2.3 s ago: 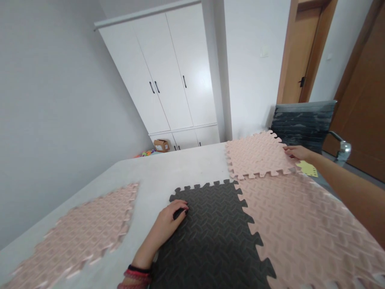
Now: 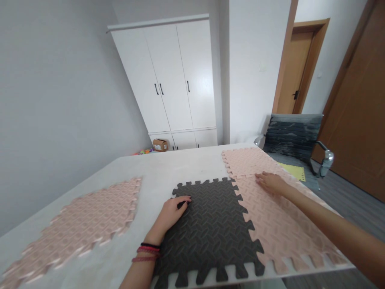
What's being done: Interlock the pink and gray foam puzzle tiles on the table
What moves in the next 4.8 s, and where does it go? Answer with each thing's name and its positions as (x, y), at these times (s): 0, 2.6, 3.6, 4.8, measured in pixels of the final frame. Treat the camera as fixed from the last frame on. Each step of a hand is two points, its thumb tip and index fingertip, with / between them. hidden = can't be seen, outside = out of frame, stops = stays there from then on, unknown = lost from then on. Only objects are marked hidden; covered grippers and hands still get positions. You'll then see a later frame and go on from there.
pink foam puzzle tile: (91, 216) (102, 200) (202, 167) (204, 166)
left hand: (187, 203)/(192, 202) (135, 188)/(129, 195) (178, 182)/(177, 180) (194, 191)/(196, 184)

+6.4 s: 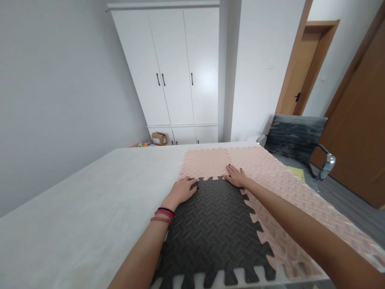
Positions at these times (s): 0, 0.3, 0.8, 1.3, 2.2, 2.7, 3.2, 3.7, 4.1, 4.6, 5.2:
left hand: (197, 187)/(198, 180) (196, 188)/(198, 179) (196, 187)/(198, 179) (196, 187)/(198, 179) (196, 186)/(197, 179) (195, 186)/(197, 178) (195, 185)/(196, 177) (195, 185)/(197, 178) (197, 186)/(195, 180) (228, 191)/(224, 183) (234, 191)/(226, 183)
right hand: (223, 174)/(226, 166) (230, 171)/(231, 162) (232, 173)/(231, 165) (223, 174)/(224, 165) (225, 159)/(225, 156) (222, 153)/(223, 150) (223, 151)/(223, 148) (230, 154)/(227, 151) (290, 203)/(281, 191) (331, 235)/(317, 216) (335, 236)/(319, 216)

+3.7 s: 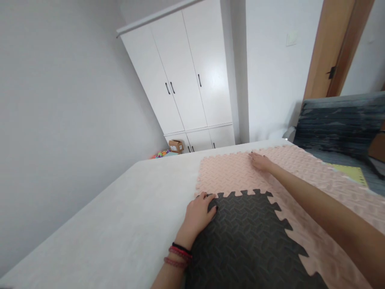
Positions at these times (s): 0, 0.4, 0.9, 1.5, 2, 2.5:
left hand: (215, 207)/(216, 196) (217, 209)/(214, 200) (261, 217)/(253, 205) (269, 218)/(256, 205) (322, 251)/(303, 227) outside
right hand: (253, 160)/(250, 155) (378, 246)/(350, 219) outside outside outside unknown

